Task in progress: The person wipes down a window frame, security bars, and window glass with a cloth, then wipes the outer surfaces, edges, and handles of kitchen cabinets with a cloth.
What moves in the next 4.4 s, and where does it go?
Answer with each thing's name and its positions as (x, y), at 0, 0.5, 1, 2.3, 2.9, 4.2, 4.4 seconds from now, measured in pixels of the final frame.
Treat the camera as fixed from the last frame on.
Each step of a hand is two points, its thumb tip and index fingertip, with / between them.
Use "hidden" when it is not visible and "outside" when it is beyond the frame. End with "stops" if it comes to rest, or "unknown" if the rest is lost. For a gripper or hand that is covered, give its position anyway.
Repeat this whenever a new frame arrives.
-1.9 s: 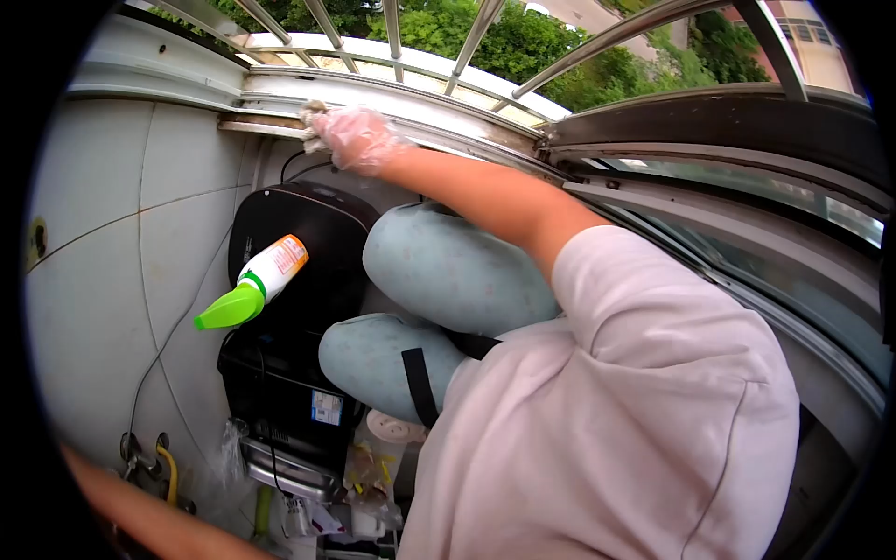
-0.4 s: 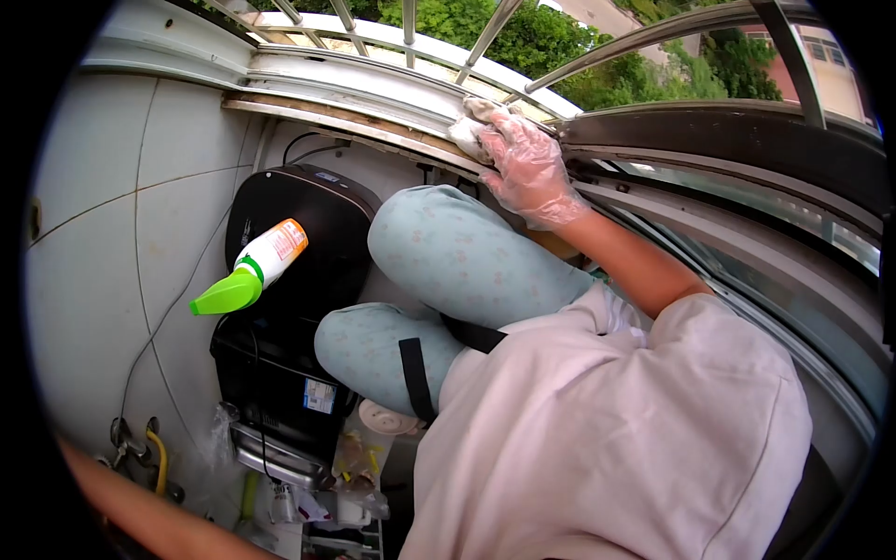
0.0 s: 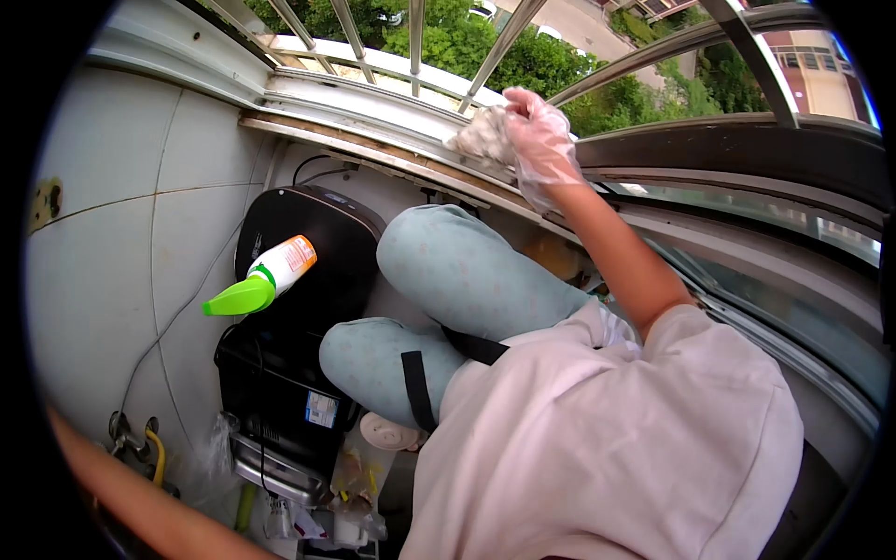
dirty white cloth: (483, 136) (442, 3) (398, 17) (525, 167) (529, 217) (434, 178) (434, 178)
right hand: (508, 114)/(507, 101) outside (444, 14)/(440, 12) (559, 177)/(550, 154) (547, 208)/(545, 201) (443, 120)/(432, 101) (407, 121)/(386, 114)

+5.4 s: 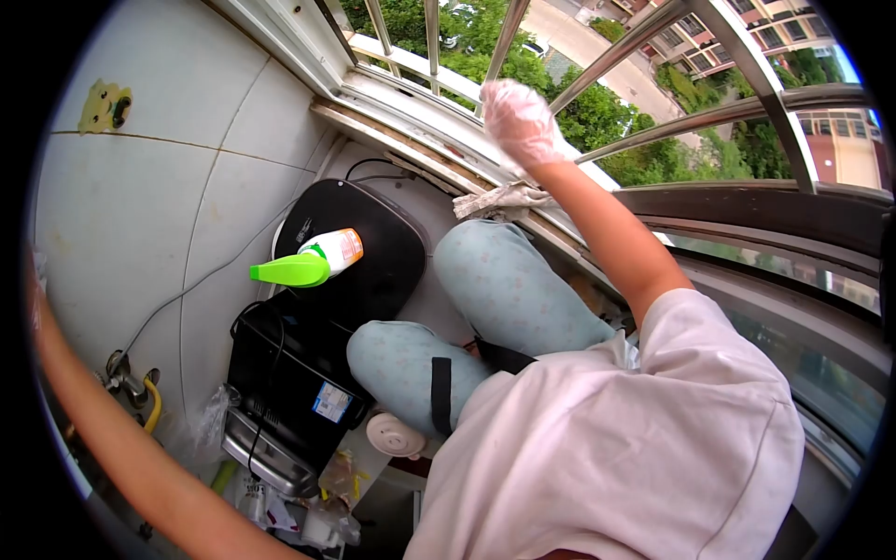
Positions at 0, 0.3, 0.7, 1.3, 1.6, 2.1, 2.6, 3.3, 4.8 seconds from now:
dirty white cloth: (501, 200) (501, 200) (501, 200) (493, 198) (506, 203) (543, 173) (522, 156) (428, 104) (352, 75)
right hand: (498, 101)/(491, 100) (449, 141)/(466, 144) (475, 127)/(476, 127) (518, 196)/(518, 177) (531, 205)/(529, 202) (531, 206)/(527, 172) (488, 199)/(492, 165) (341, 110)/(340, 95) (331, 93)/(349, 95)

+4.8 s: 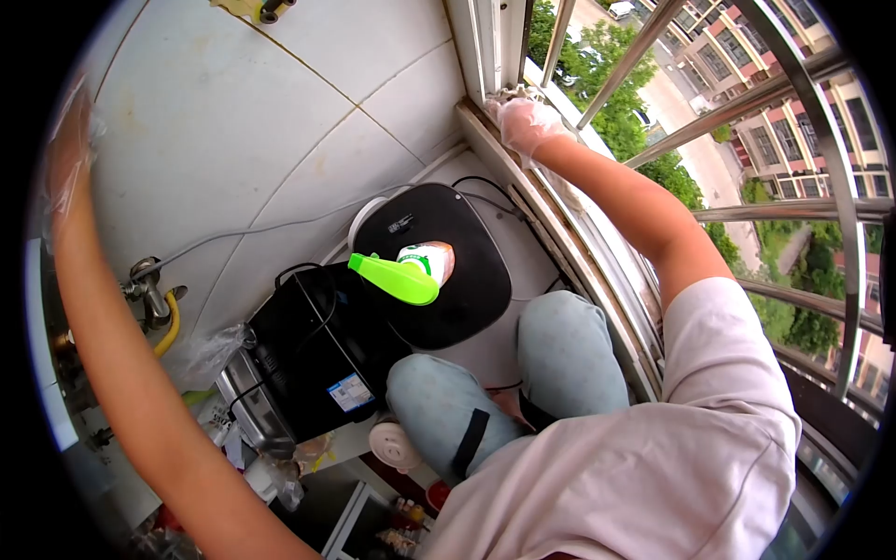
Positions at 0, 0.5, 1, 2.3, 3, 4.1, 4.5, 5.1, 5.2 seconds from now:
dirty white cloth: (521, 101) (549, 161) (544, 152) (545, 160) (637, 251) (661, 300) (665, 293) (577, 155) (559, 130)
right hand: (492, 106)/(503, 115) (504, 116)/(503, 115) (510, 112)/(498, 104) (517, 126)/(505, 117) (599, 243)/(594, 236) (655, 321)/(656, 311) (657, 308)/(653, 300) (566, 174)/(564, 170) (550, 151)/(547, 149)

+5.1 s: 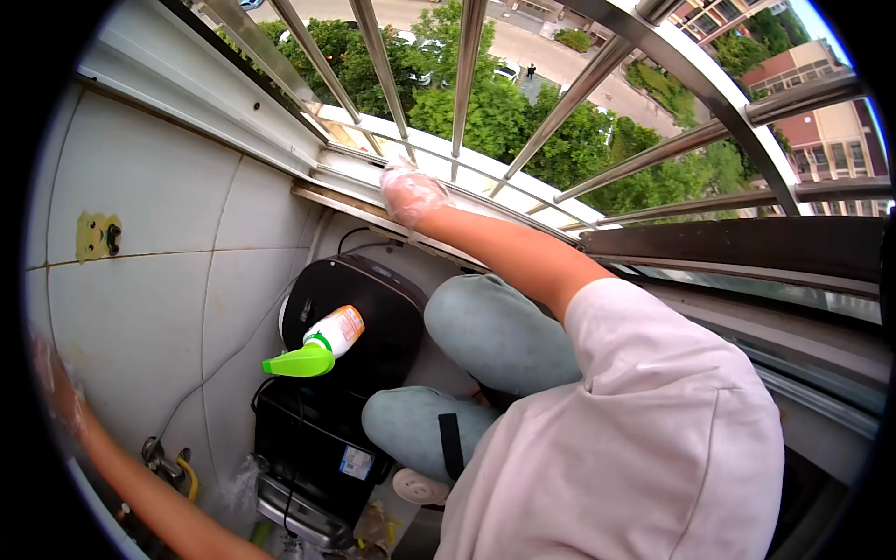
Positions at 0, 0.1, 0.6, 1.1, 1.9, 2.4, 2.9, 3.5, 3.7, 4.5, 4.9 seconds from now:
dirty white cloth: (399, 168) (372, 158) (387, 162) (548, 231) (392, 164) (360, 154) (535, 225) (347, 157) (128, 56) (333, 165) (346, 163)
right hand: (398, 190)/(398, 187) (373, 181)/(374, 180) (387, 187)/(385, 183) (551, 249)/(554, 245) (400, 160)/(382, 159) (369, 157)/(357, 152) (524, 255)/(537, 238) (350, 167)/(347, 158) (146, 85)/(119, 73) (331, 174)/(323, 168) (340, 163)/(354, 167)

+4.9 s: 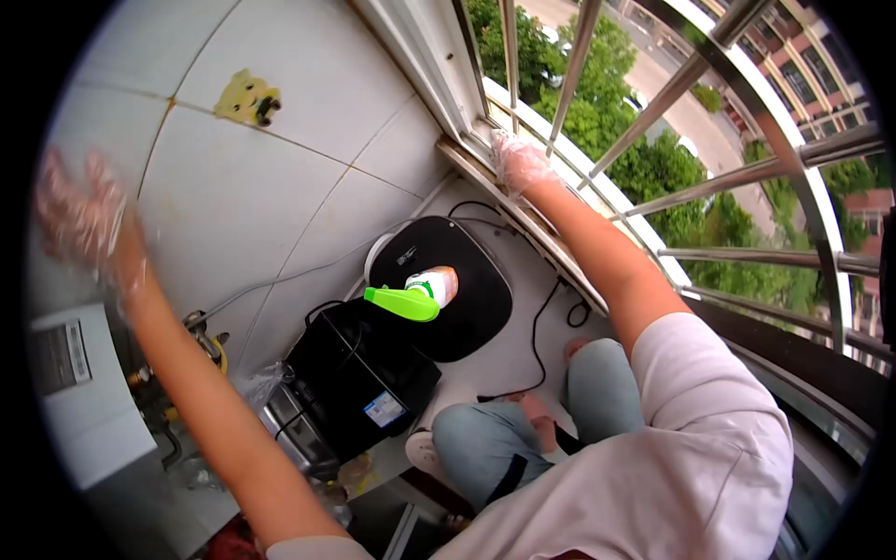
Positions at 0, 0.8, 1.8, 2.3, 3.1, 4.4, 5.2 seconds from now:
dirty white cloth: (504, 143) (638, 298) (641, 467) (690, 535) hidden hidden hidden
right hand: (501, 141)/(508, 149) (628, 319)/(630, 307) (706, 467)/(702, 443) (729, 544)/(737, 522) unknown

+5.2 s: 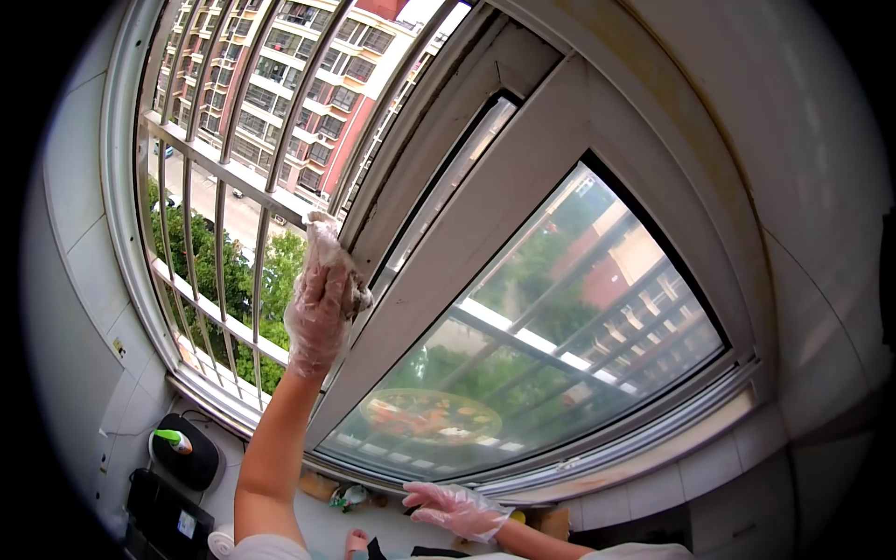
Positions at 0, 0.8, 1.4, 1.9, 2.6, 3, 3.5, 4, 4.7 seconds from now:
dirty white cloth: (336, 266) (439, 45) (470, 43) (481, 46) (476, 57) (364, 251) (498, 57) (459, 101) (333, 318)
left hand: (343, 278)/(336, 248) (486, 112)/(493, 63) (506, 92)/(539, 71) (492, 82)/(510, 47) (477, 98)/(500, 65) (371, 281)/(378, 262) (496, 84)/(516, 54) (447, 145)/(474, 112) (341, 338)/(348, 321)
right hand: (418, 515)/(406, 489) (412, 524)/(398, 503) (401, 533)/(386, 514) (405, 534)/(394, 514) (396, 523)/(387, 506) (405, 532)/(396, 518) (397, 535)/(392, 521) (384, 526)/(382, 515) (406, 546)/(403, 535)

